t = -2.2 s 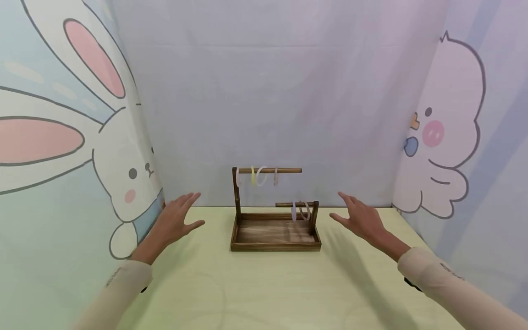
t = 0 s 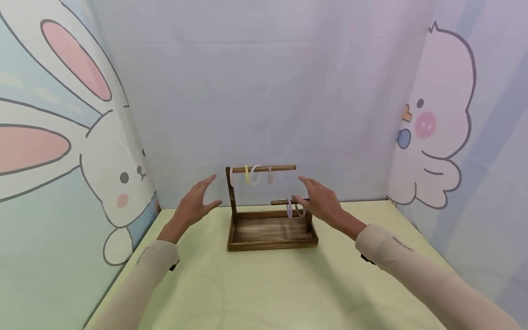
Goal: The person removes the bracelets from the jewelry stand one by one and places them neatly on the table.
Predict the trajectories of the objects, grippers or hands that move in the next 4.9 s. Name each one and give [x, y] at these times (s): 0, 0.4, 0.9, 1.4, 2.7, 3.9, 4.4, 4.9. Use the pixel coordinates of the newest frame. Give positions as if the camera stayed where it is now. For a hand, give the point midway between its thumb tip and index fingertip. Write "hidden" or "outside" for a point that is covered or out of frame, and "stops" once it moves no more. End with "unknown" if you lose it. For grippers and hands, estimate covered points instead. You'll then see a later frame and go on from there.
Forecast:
left hand: [216, 190] [220, 186] [220, 180] [222, 178] [229, 176] stops
right hand: [297, 188] [288, 184] [280, 181] [275, 178] [267, 178] [265, 178] [269, 178] [276, 176]

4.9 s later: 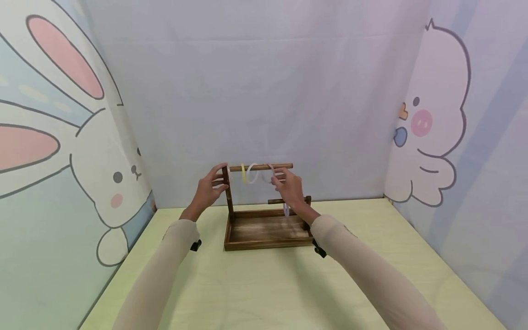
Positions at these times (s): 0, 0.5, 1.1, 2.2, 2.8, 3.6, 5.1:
translucent beige bangle: [268, 173] [272, 173] [279, 173] [292, 174] [298, 179] [291, 187] [254, 216]
right hand: [272, 175] [279, 173] [286, 173] [302, 172] [307, 177] [301, 185] [263, 215]

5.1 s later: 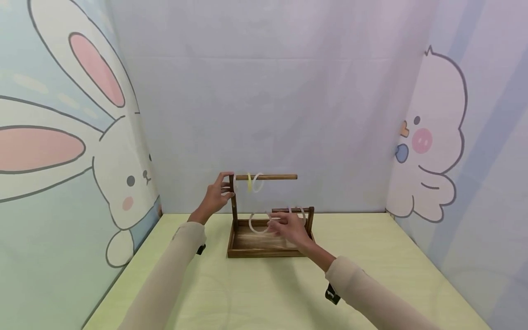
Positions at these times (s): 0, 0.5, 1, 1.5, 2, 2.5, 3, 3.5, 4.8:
translucent beige bangle: [260, 222] [249, 233] [242, 243] [239, 253] [236, 262] [234, 264] stops
right hand: [269, 221] [258, 233] [251, 243] [247, 254] [244, 261] [241, 263] [243, 263] stops

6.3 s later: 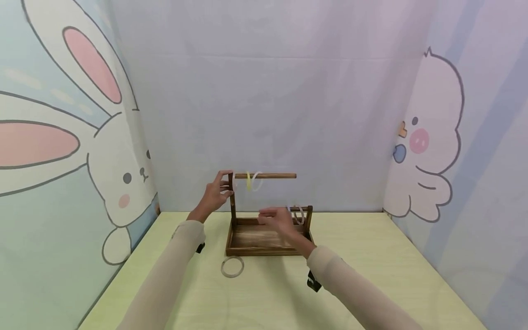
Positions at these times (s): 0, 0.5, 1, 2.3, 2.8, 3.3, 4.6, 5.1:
right hand: [258, 218] [260, 207] [260, 200] [253, 187] [249, 187] [251, 190] [265, 184] [271, 184]

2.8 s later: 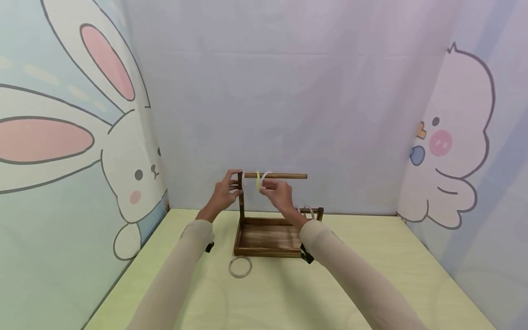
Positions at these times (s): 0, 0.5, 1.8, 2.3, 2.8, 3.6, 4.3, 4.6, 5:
white bangle: [266, 182] [266, 181] [271, 181] [277, 181] [284, 182] [291, 183] [296, 182] [300, 183] [303, 182]
right hand: [260, 187] [261, 190] [276, 184] [282, 184] [290, 184] [296, 185] [303, 185] [307, 185] [310, 185]

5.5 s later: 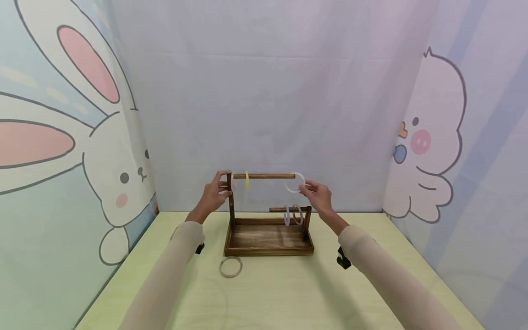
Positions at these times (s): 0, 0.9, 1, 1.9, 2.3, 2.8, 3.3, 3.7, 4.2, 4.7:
white bangle: [295, 182] [297, 192] [295, 194] [281, 202] [276, 208] [267, 221] [261, 238] [259, 248] [257, 260] [255, 263]
right hand: [303, 185] [306, 193] [305, 194] [290, 203] [284, 207] [276, 221] [270, 238] [268, 248] [267, 258] [265, 262]

